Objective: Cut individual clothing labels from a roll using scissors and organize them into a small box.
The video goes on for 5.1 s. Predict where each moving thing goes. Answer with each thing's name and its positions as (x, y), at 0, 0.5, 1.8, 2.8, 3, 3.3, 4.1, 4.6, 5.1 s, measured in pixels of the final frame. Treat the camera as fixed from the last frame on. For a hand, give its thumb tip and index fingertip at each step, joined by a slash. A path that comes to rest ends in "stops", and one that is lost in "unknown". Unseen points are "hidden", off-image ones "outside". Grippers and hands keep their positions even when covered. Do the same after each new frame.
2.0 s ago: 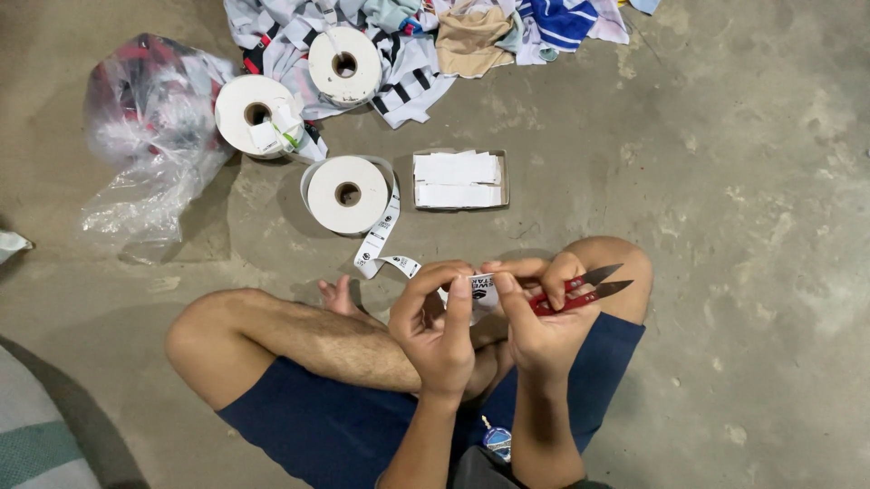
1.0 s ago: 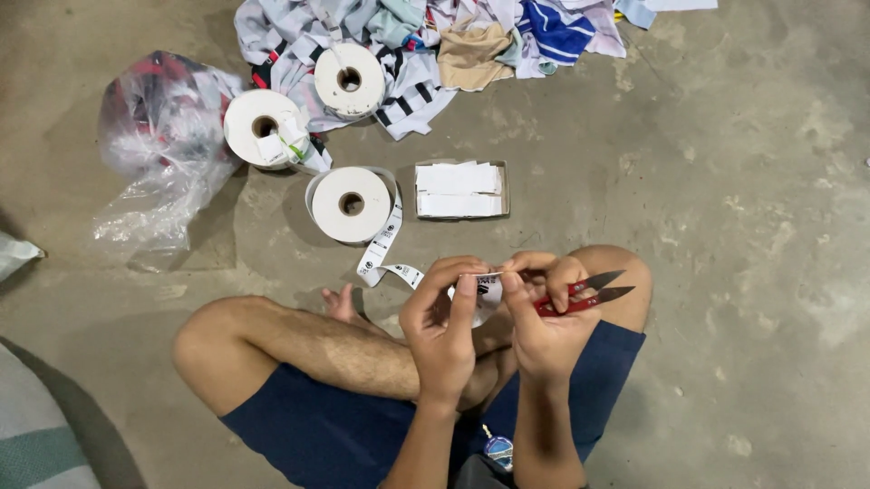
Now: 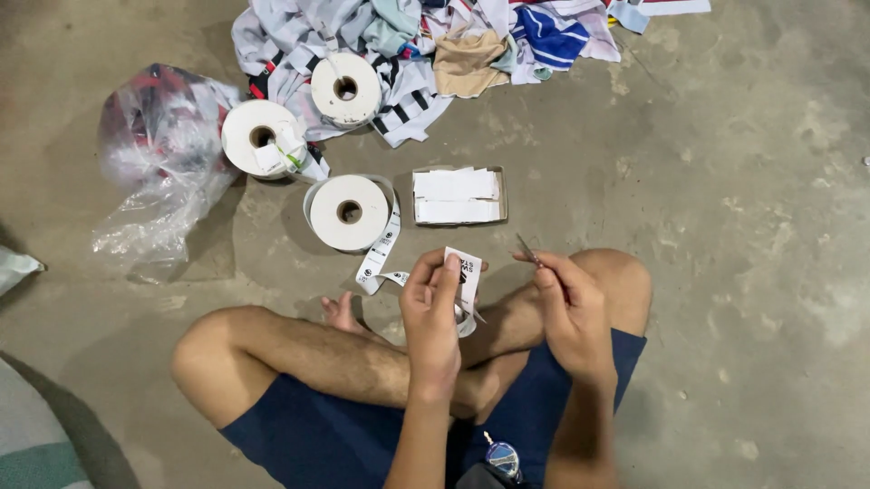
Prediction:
red thread snips: (534, 259) (529, 285) (535, 295) (541, 309) (541, 319) (540, 323) stops
white printed label strip: (459, 288) (459, 290) (463, 290) (467, 302) (469, 303) stops
left hand: (452, 258)/(462, 255) (450, 267)/(456, 262) (472, 275)/(471, 268) (471, 290)/(468, 286) (480, 293)/(477, 290) (488, 297)/(486, 297) (486, 301)/(482, 297) stops
right hand: (543, 266)/(523, 254) (507, 287)/(522, 265) (505, 295)/(527, 276) (517, 303)/(544, 290) (528, 310)/(551, 299) (530, 317)/(552, 303) (535, 314)/(550, 302) (529, 316)/(549, 304) (532, 320)/(552, 314)

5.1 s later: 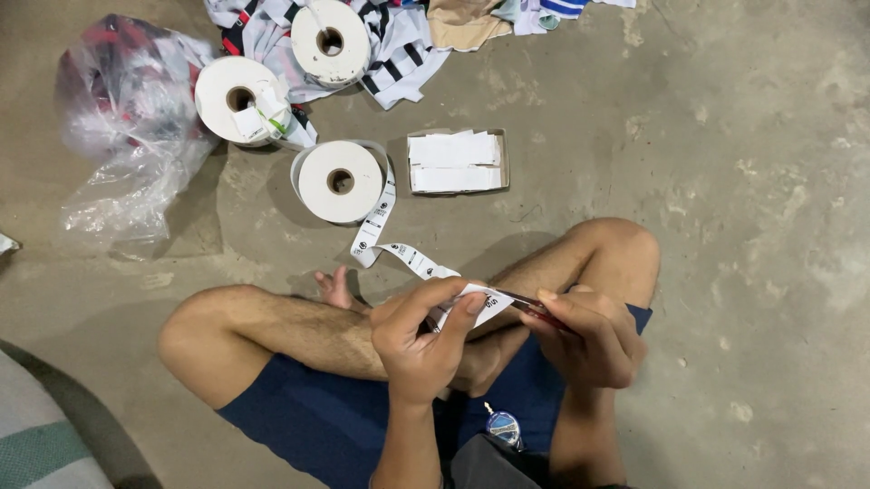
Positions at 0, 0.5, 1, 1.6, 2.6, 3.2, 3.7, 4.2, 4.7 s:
red thread snips: (531, 308) (532, 308) (527, 257) (530, 275) (516, 271) (520, 287) (521, 286) (527, 287) (532, 292)
white printed label strip: (459, 297) (459, 297) (454, 258) (454, 278) (443, 267) (442, 287) (448, 289) (450, 291) (450, 298)
left hand: (479, 293)/(472, 289) (478, 292)/(475, 285) (480, 250)/(479, 249) (489, 288)/(481, 244) (443, 251)/(439, 244) (461, 273)/(442, 268) (466, 278)/(448, 271) (467, 277)/(454, 269) (465, 278)/(456, 279)
right hand: (527, 305)/(550, 299) (528, 306)/(547, 301) (486, 264)/(492, 250) (492, 279)/(496, 274) (499, 278)/(506, 243) (496, 296)/(512, 262) (497, 291)/(518, 265) (506, 293)/(524, 265) (514, 295)/(533, 271)

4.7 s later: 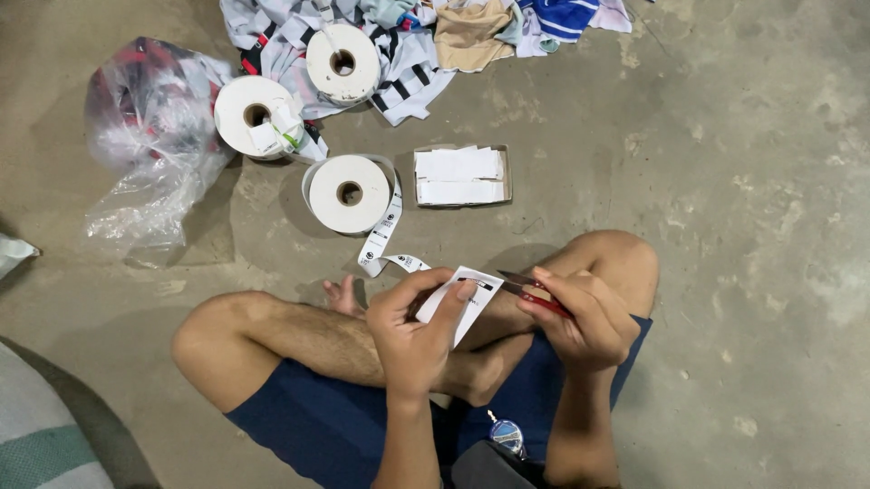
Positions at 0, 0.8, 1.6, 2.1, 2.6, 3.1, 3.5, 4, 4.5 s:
red thread snips: (533, 293) (532, 305) (530, 319) (532, 319) (530, 316) (534, 310) (532, 307) (580, 235) (478, 248)
white printed label strip: (454, 299) (456, 304) (457, 306) (457, 306) (455, 308) (455, 305) (455, 305) (427, 281) (439, 290)
stack of cut white labels: hidden hidden hidden hidden hidden hidden hidden (476, 274) (448, 274)
left hand: (468, 280)/(460, 281) (473, 293)/(467, 294) (480, 314)/(469, 309) (484, 314)/(471, 308) (491, 312)/(478, 309) (490, 310)/(478, 301) (492, 307)/(483, 301) (465, 257)/(474, 258) (450, 271)/(449, 273)
right hand: (515, 297)/(534, 274) (522, 309)/(543, 297) (520, 314)/(547, 308) (529, 318)/(546, 312) (525, 306)/(534, 315) (525, 302)/(536, 309) (528, 299)/(534, 310) (574, 256)/(560, 238) (454, 253)/(458, 255)

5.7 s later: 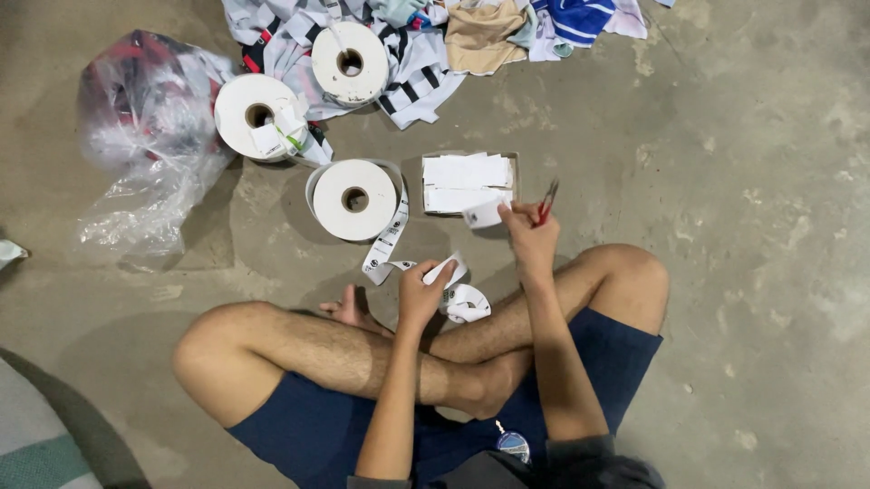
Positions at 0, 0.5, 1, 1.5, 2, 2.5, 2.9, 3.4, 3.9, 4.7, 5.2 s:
red thread snips: (546, 204) (461, 148) (438, 182) (496, 230) (537, 233) (540, 236) (525, 283) (504, 265) (512, 249) (510, 247) (507, 257)
white printed label strip: (440, 276) (443, 272) (448, 267) (450, 260) (468, 264) (473, 265) (451, 294) (456, 282) (466, 283) (463, 290) (461, 292)
stack of cut white labels: (485, 213) (495, 169) (478, 171) hidden hidden hidden hidden hidden hidden hidden hidden
left hand: (455, 261)/(451, 274) (453, 262)/(453, 265) (453, 260)/(454, 263) (453, 256)/(455, 252) (465, 277)/(462, 280) (471, 277)/(467, 278) (436, 272)/(434, 264) (440, 258)/(445, 250) (474, 275)/(452, 240) (465, 274)/(460, 253) (462, 266)/(453, 245)
right hand: (499, 204)/(522, 220) (471, 173)/(471, 166) (443, 191)/(444, 180) (473, 232)/(480, 243) (499, 231)/(522, 251) (504, 233)/(526, 252) (492, 293)/(507, 302) (462, 278)/(497, 287) (473, 253)/(500, 270) (467, 259)/(499, 271) (462, 262)/(496, 276)

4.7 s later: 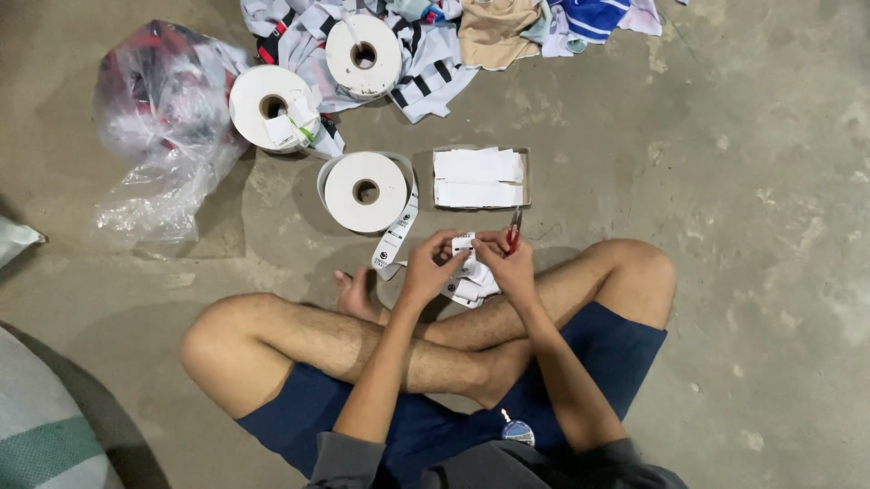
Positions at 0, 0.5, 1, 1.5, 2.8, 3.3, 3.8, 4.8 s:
red thread snips: (514, 230) (510, 238) (518, 237) (518, 238) (519, 241) (484, 246) (502, 247) (586, 328)
white printed label strip: (466, 272) (465, 273) (468, 272) (466, 274) (466, 273) (442, 265) (461, 267) (485, 304)
left hand: (469, 257)/(464, 235) (467, 247)/(458, 227) (465, 242)/(463, 237) (464, 243)/(464, 238) (470, 244)/(466, 236) (436, 227)/(441, 229) (457, 238)/(459, 234) (512, 328)/(517, 322)
right hand: (471, 241)/(502, 253) (466, 243)/(499, 257) (470, 240)/(502, 255) (472, 241)/(503, 254) (474, 239)/(507, 254) (481, 248)/(480, 244) (478, 248)/(483, 240) (539, 319)/(542, 307)

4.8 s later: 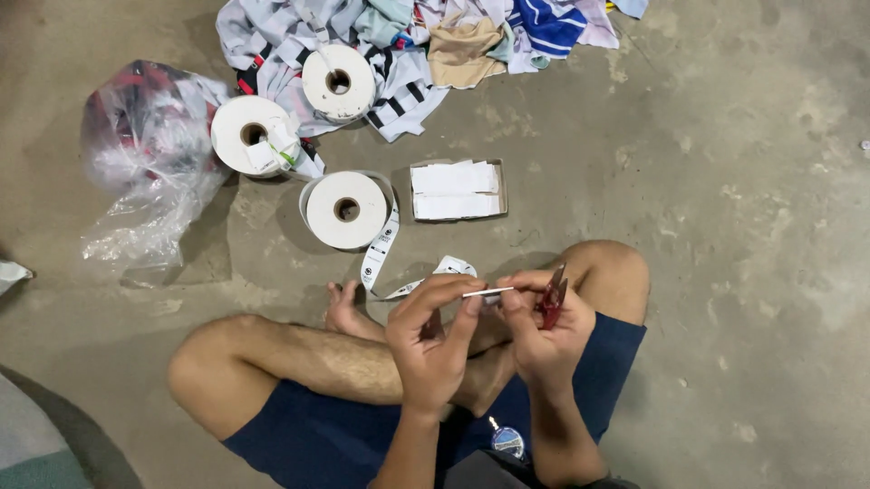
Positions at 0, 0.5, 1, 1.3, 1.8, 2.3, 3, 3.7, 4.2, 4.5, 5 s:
red thread snips: (552, 297) (544, 299) (549, 309) (557, 309) (558, 314) (560, 312) (527, 318) (554, 287) (541, 302) (538, 303) (544, 293)
white printed label strip: (455, 278) (463, 295) (461, 295) (462, 296) (463, 296) (467, 292) (462, 292) (441, 298) (455, 302) (463, 292) (461, 300)
left hand: (477, 294)/(482, 289) (465, 305)/(467, 305) (470, 316)/(471, 314) (480, 323)/(476, 316) (479, 326)/(477, 324) (481, 317)/(483, 312) (468, 306)/(469, 304) (442, 298)/(447, 299) (463, 312)/(465, 298) (477, 310)/(476, 310) (480, 298)/(484, 286)
right hand: (509, 292)/(511, 282) (501, 299)/(501, 295) (502, 306)/(503, 303) (506, 309)/(510, 304) (511, 311)/(511, 310) (519, 305)/(519, 303) (479, 311)/(486, 303) (509, 294)/(508, 282) (491, 302)/(493, 298) (491, 302)/(493, 301) (495, 298)/(497, 291)

